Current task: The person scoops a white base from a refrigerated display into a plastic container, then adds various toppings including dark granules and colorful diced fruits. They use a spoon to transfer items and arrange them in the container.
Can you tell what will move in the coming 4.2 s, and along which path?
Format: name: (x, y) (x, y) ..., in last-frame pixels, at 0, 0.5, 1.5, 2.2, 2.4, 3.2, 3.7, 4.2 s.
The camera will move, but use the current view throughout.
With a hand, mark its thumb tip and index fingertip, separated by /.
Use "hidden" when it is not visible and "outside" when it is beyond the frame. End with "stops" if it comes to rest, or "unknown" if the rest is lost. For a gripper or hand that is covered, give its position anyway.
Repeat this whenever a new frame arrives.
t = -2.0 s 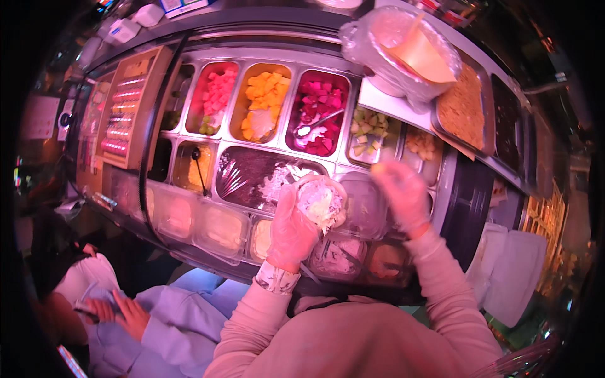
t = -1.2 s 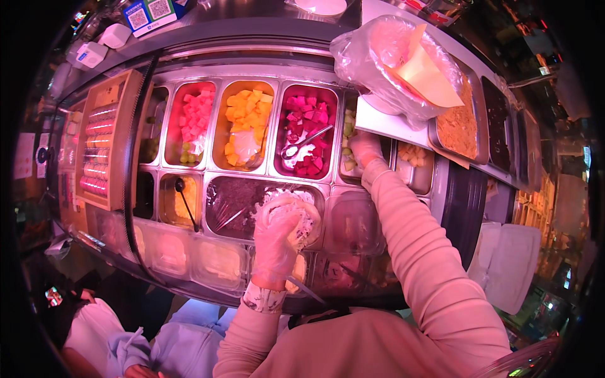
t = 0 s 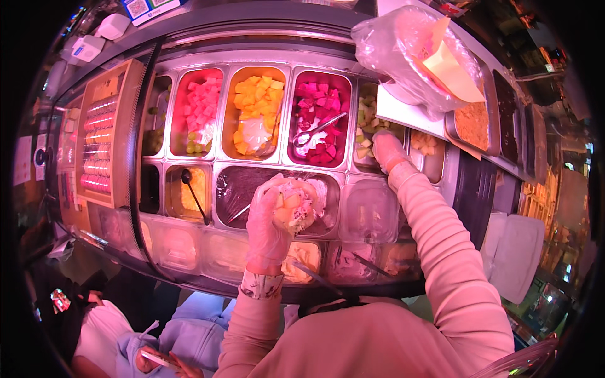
cream-filled white mochi wrapper: (294, 205) (280, 200) (269, 213) (272, 205) (273, 198) (296, 142) (273, 182) (225, 211)
metal spoon: (318, 129) (318, 129) (321, 153) hidden hidden (316, 142) (337, 133) hidden
pale melon cubes: (292, 201) (281, 204) (257, 210) (258, 202) (256, 194) (292, 144) hidden hidden
pale melon cubes: hidden (278, 195) (273, 208) (275, 201) (274, 192) hidden hidden hidden
magenta dragon fruit cubes: hidden hidden hidden hidden hidden (294, 133) (272, 181) (226, 213)
left hand: (269, 192)/(283, 179) (264, 190)/(278, 175) (277, 216)/(261, 188) (272, 211)/(260, 181) (264, 200)/(259, 173) (261, 124)/(281, 114) (252, 167)/(261, 154) (204, 208)/(212, 189)
right hand: (377, 143)/(377, 143) (285, 216)/(281, 210) (331, 158)/(326, 163) (316, 127)/(311, 128) (319, 139)/(317, 140) (338, 186)/(338, 157) (353, 136)/(356, 139) (274, 111)/(276, 112)

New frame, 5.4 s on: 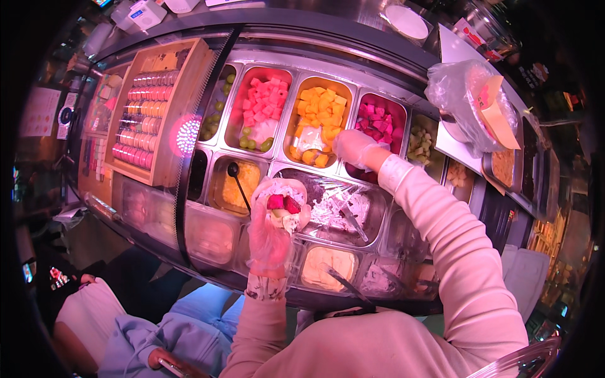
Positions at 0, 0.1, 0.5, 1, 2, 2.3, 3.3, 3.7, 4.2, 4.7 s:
cream-filled white mochi wrapper: (285, 205) (287, 202) (297, 172) (330, 145) (295, 167) (275, 181) (274, 183) (282, 178) (296, 155) (307, 147)
metal spoon: (326, 155) (324, 156) (319, 137) (337, 113) (340, 102) (321, 125) (331, 138) (332, 134) (317, 129) (318, 128)
magenta dragon fruit cubes: (283, 203) (287, 199) (296, 166) (330, 144) (291, 170) (272, 188) (270, 189) (278, 180) (291, 151) (302, 137)
pair of yellow mango cubes: (315, 158) (310, 157) (307, 139) (339, 125) (293, 153) (272, 171) (272, 173) (277, 165) (287, 140) (288, 123)
single yellow mango cube: hidden hidden hidden hidden hidden hidden (329, 149) (329, 139) (310, 132) (295, 146)
left hand: (260, 203)/(270, 183) (263, 196)/(274, 180) (267, 159)/(290, 148) (296, 123)/(324, 114) (269, 154)/(286, 139) (247, 177)/(260, 155) (246, 184)/(260, 161) (255, 175)/(268, 154) (266, 147)/(280, 134) (273, 134)/(287, 122)
right hand: (338, 154)/(339, 154) (336, 157)/(336, 157) (342, 144)/(340, 152) (362, 143)/(363, 114) (366, 126)/(359, 111) (333, 129)/(334, 128) (338, 130)/(338, 131) (353, 130)/(352, 131) (348, 136)/(341, 141) (346, 169)/(344, 145)

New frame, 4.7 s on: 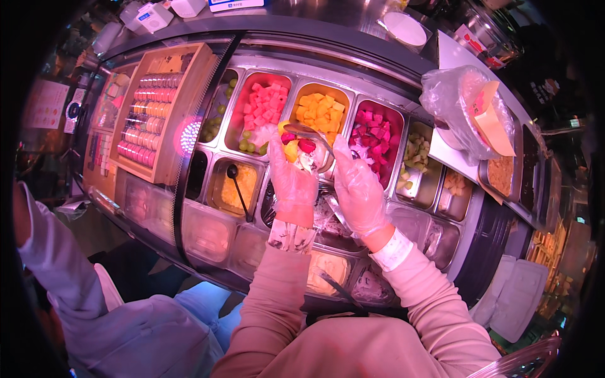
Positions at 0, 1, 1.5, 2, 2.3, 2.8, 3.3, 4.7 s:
cream-filled white mochi wrapper: (302, 151) (283, 174) (269, 202) (257, 208) (257, 207) (258, 203) (277, 216) (319, 218)
metal spoon: (313, 133) (316, 165) stops
magenta dragon fruit cubes: (298, 142) (281, 173) (265, 209) (255, 215) (255, 214) (256, 209) (276, 215) (315, 223)
pair of yellow mango cubes: (285, 128) (284, 158) (271, 196) (262, 203) (262, 202) (263, 198) (286, 207) (326, 213)
single yellow mango cube: (291, 150) (275, 183) (259, 215) (250, 222) (249, 220) (250, 215) (265, 217) (302, 228)
left hand: (270, 138)/(285, 127) (251, 163)/(275, 148) (229, 205)/(273, 186) (226, 205)/(260, 192) (222, 209)/(258, 186) (219, 206)/(261, 183) (235, 196)/(267, 182) (287, 198)/(320, 193)
right hand: (339, 174)/(336, 150) (280, 140)/(270, 144) (258, 132)/(257, 130) (265, 152)/(266, 147) (251, 143)/(247, 142) (253, 146)/(248, 143) (261, 205)/(261, 192) (318, 143)/(318, 142)

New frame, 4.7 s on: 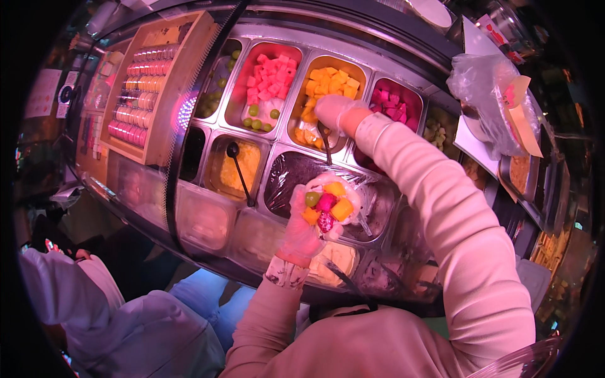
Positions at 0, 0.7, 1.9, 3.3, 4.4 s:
cream-filled white mochi wrapper: (331, 205) (312, 213) (335, 268) (369, 333) (368, 352)
magenta dragon fruit cubes: (326, 211) hidden (335, 275) (367, 338) hidden
pair of yellow mango cubes: (338, 199) hidden (347, 260) (380, 328) hidden
single yellow mango cube: (311, 215) (299, 210) (318, 280) (353, 345) hidden
green grape: (312, 198) (297, 196) (319, 267) (356, 338) hidden
green grape: hidden hidden (324, 254) (362, 328) hidden
left hand: (295, 182)/(333, 177) (280, 179)/(310, 169) (298, 265)/(330, 237) (350, 347)/(362, 308) (332, 360)/(365, 336)
right hand: (328, 121)/(328, 121) (311, 211)/(302, 194) (304, 179)/(307, 89) (403, 304)/(398, 295) (352, 369)/(333, 373)

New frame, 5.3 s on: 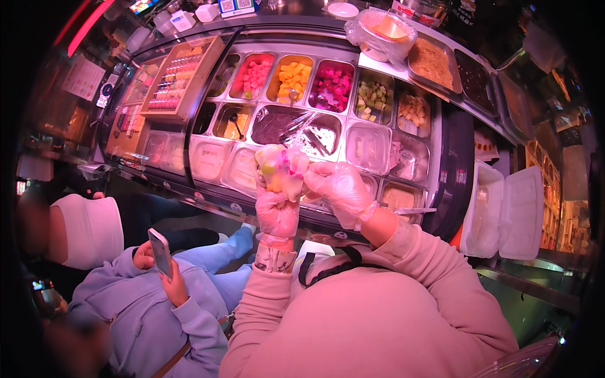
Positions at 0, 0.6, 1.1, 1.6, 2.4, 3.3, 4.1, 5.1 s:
cream-filled white mochi wrapper: (282, 170) (263, 178) (261, 187) (264, 180) (266, 167) (300, 196) (297, 180) (281, 166)
magenta dragon fruit cubes: (290, 166) (260, 173) (265, 184) (272, 175) (287, 162) hidden hidden hidden
single yellow mango cube: (275, 185) (253, 195) (254, 202) (258, 194) (272, 185) hidden hidden hidden
green grape: (268, 169) (241, 181) (244, 187) (250, 180) (273, 170) hidden hidden hidden
left hand: (281, 197)/(260, 157) (263, 203)/(247, 175) (258, 213)/(241, 180) (264, 203)/(240, 164) (278, 194)/(254, 150) (287, 205)/(306, 172) (283, 158)/(305, 159) (265, 169)/(279, 142)
right hand: (305, 175)/(298, 178) (313, 167)/(303, 163) (288, 181)/(283, 184) (314, 185)/(302, 191) (331, 125)/(289, 125) (282, 174)/(297, 171) (288, 119)/(283, 129) (311, 212)/(300, 192)

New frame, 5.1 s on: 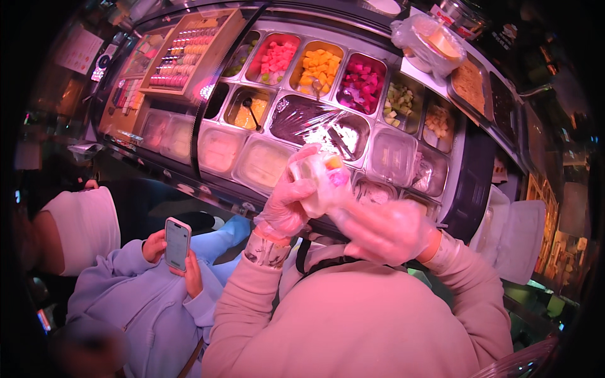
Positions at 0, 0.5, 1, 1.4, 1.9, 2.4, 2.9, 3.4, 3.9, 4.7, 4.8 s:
cream-filled white mochi wrapper: (323, 182) (340, 189) (380, 165) (352, 185) (342, 200) (336, 190) (333, 178) (309, 177) (304, 148) (316, 190) (318, 194)
left hand: (306, 184)/(316, 148) (323, 144)/(359, 162) (323, 127)/(329, 92) (324, 177)/(335, 148) (343, 191)/(338, 168) (339, 182)/(330, 163) (327, 168)/(327, 152) (273, 158)/(314, 144) (280, 152)/(311, 133) (280, 158)/(341, 171) (284, 158)/(341, 166)
right hand: (354, 238)/(347, 217) (353, 153)/(320, 152) (418, 150)/(378, 135) (381, 191)/(367, 154) (349, 186)/(345, 182) (361, 170)/(349, 160) (355, 151)/(345, 141) (360, 154)/(343, 142) (307, 179)/(291, 155) (325, 176)/(312, 170) (327, 181)/(315, 172)

